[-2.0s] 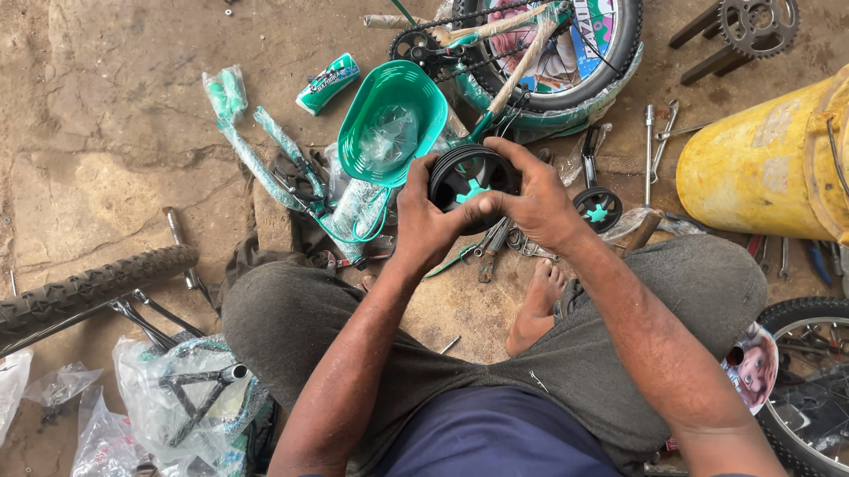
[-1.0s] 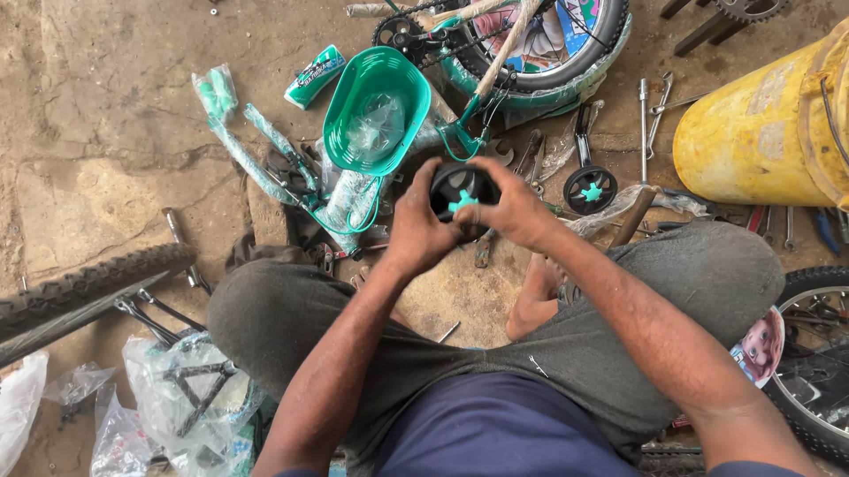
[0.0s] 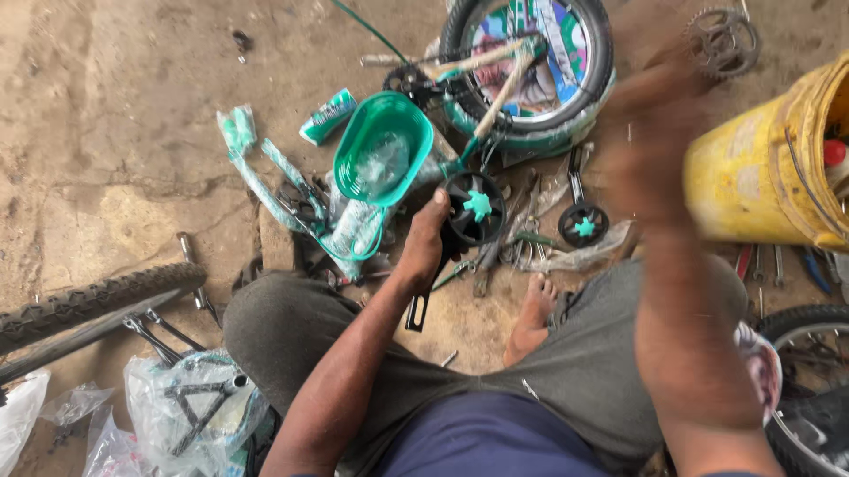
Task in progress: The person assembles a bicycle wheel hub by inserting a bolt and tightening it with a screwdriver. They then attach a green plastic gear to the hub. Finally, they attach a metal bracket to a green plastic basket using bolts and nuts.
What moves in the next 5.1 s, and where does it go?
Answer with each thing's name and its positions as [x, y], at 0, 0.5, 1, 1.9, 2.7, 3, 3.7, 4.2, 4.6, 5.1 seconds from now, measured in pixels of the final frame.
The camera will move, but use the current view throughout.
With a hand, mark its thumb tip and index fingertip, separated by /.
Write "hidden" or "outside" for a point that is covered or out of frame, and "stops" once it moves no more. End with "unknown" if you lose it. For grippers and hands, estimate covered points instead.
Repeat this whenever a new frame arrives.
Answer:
black training wheel with teal hub and bracket: [471, 212] [457, 228] [440, 192] [636, 197] stops
teal plastic basket with cartoon sticker: [383, 148] [383, 148] [383, 148] [378, 152] [419, 174] stops
clear plastic bag: [383, 163] [383, 163] [383, 163] [383, 163] [444, 215] [466, 228] [490, 265] [509, 247] [462, 240] [465, 250]
left hand: [437, 192]/[463, 206] [444, 211]/[455, 231] [426, 183]/[434, 177] [454, 287]/[439, 271] [422, 222]/[425, 194] [452, 229]/[455, 215] [482, 283]/[473, 258] [490, 284]/[481, 281] [472, 246]/[470, 236] [461, 227]/[453, 232]
right hand: [648, 93]/[641, 84] [502, 150]/[516, 132] [435, 242]/[430, 252] [403, 195]/[404, 179] [472, 182]/[462, 172] [518, 183]/[508, 177] [491, 244]/[491, 237] [539, 197]/[542, 192] [481, 236]/[474, 227] [475, 236]/[482, 228]

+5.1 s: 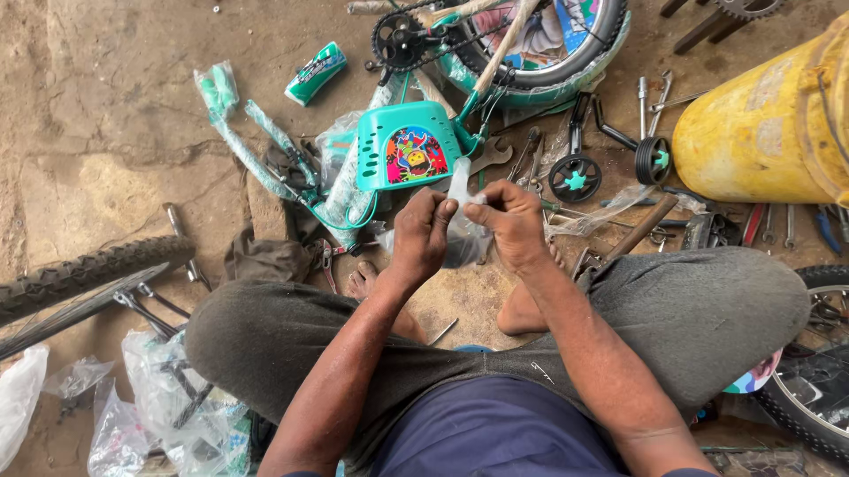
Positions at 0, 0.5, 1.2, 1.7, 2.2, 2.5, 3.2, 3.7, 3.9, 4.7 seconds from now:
clear plastic bag: [458, 225] [459, 213] [489, 202] [524, 244] [451, 228] [449, 222] [460, 206] [467, 209] [475, 261] [447, 295]
left hand: [452, 201]/[444, 207] [430, 191]/[424, 203] [456, 230]/[444, 190] [506, 261]/[526, 253] [460, 242]/[459, 250] [450, 246]/[432, 234] [423, 197]/[426, 196] [357, 179]/[360, 179] [358, 168]/[359, 167] [425, 179]/[413, 171]
right hand: [468, 210]/[476, 201] [533, 197]/[531, 205] [550, 181]/[539, 177] [585, 142]/[573, 149] [475, 229]/[475, 217] [482, 224]/[480, 215] [494, 184]/[493, 186] [518, 196]/[511, 192] [512, 278]/[510, 269] [453, 229]/[458, 232]

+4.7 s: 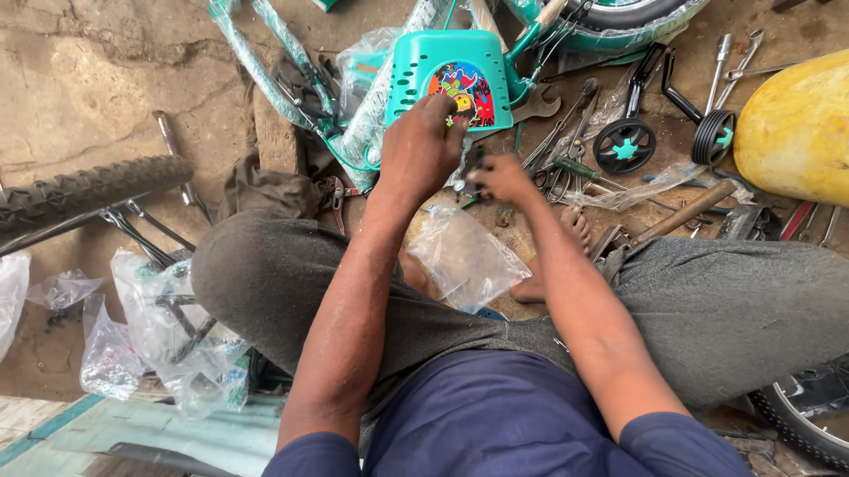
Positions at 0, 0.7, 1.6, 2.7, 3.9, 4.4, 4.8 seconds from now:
left hand: [464, 123]/[450, 112] [469, 145]/[459, 123] [474, 142]/[464, 124] [491, 144]/[491, 144] [492, 149]/[491, 145] [483, 141]/[474, 162] [483, 139]/[477, 164]
right hand: [473, 179]/[478, 182] [488, 173]/[493, 169] [481, 190]/[482, 183] [504, 142]/[497, 136] [505, 145]/[504, 133] [494, 155]/[494, 139] [497, 150]/[494, 141]

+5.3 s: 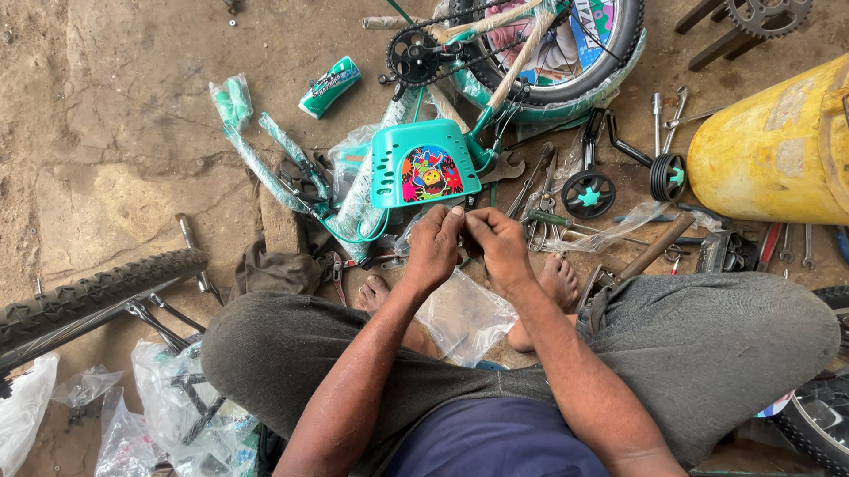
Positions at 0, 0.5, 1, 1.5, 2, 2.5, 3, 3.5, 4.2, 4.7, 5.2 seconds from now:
small bolt with black clamp and nut: [467, 209] [465, 205] [467, 203] [471, 205] [467, 201] [460, 228] [458, 230] [460, 231] [473, 220] [481, 213] hidden
left hand: [458, 204]/[456, 228] [454, 205]/[451, 229] [458, 205]/[453, 226] [470, 215]/[458, 215] [422, 189]/[456, 210] [433, 188]/[458, 205] [436, 191]/[455, 203] [441, 194]/[461, 206] [450, 200]/[461, 208] [443, 210]/[441, 229] [413, 239]/[410, 237]
right hand: [469, 218]/[464, 211] [469, 216]/[464, 211] [477, 210]/[465, 219] [481, 207]/[458, 216] [479, 209]/[475, 197] [462, 234]/[456, 218] [461, 242]/[459, 228] [466, 224]/[467, 213] [446, 231]/[455, 221] [485, 204]/[476, 208] [471, 224]/[469, 226]

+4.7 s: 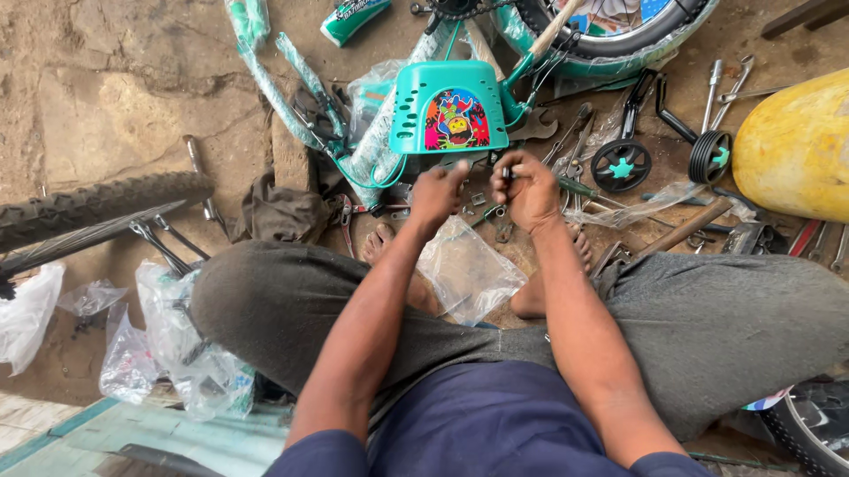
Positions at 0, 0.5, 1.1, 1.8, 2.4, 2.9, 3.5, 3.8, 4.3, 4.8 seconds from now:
teal plastic basket with cartoon sticker: [448, 107] [448, 107] [448, 107] [469, 114] [464, 148] [460, 200] stops
small plastic packet of dark parts: hidden [447, 177] [449, 179] [592, 130] stops
small bolt with black clamp and nut: [507, 174] hidden hidden hidden hidden [514, 177] [511, 178] [517, 173] [519, 173] [528, 181]
left hand: [466, 166]/[461, 186] [429, 194]/[426, 192] [448, 193]/[427, 172] [422, 208]/[411, 209] [421, 209]/[413, 215] [513, 175]/[511, 196] [511, 182]/[509, 199] [512, 188]/[503, 176] [515, 184]/[515, 163] [521, 185]/[527, 175]
right hand: [512, 164]/[503, 167] [491, 185]/[489, 186] [497, 172]/[497, 172] [511, 186]/[509, 184] [521, 159]/[513, 164] [526, 160]/[518, 151] [520, 184]/[508, 181] [527, 175]/[514, 181] [531, 174]/[518, 165] [545, 167]/[533, 169]

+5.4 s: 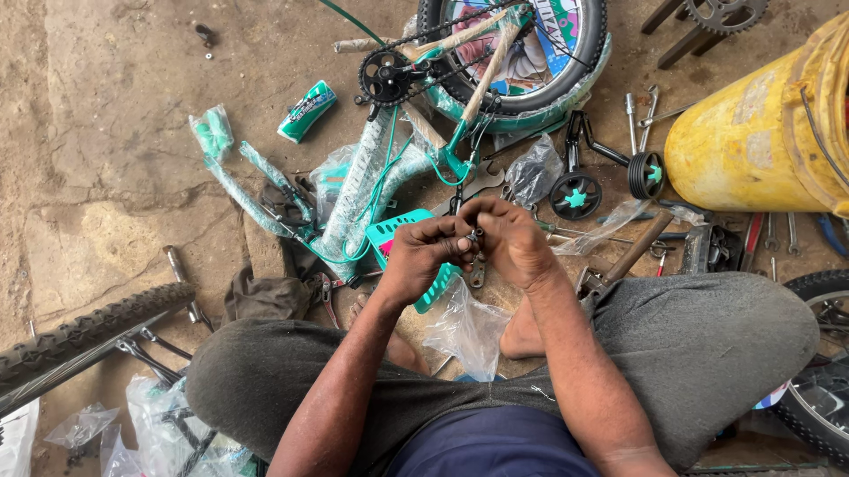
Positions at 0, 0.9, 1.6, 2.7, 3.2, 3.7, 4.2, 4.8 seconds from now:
small bolt with black clamp and nut: [474, 236] [461, 238] [462, 231] [462, 229] [455, 240] [475, 231] hidden hidden
left hand: [465, 242]/[468, 238] [458, 240]/[461, 241] [455, 234]/[455, 229] [459, 229]/[461, 225] [450, 212]/[462, 229] [443, 209]/[455, 228] [425, 217]/[429, 225] [413, 253]/[387, 264]
right hand: [481, 220]/[467, 212] [474, 223]/[457, 216] [489, 210]/[469, 214] [459, 236]/[464, 229] [456, 250]/[463, 241] [465, 235]/[465, 222] [425, 245]/[427, 235] [483, 234]/[491, 234]

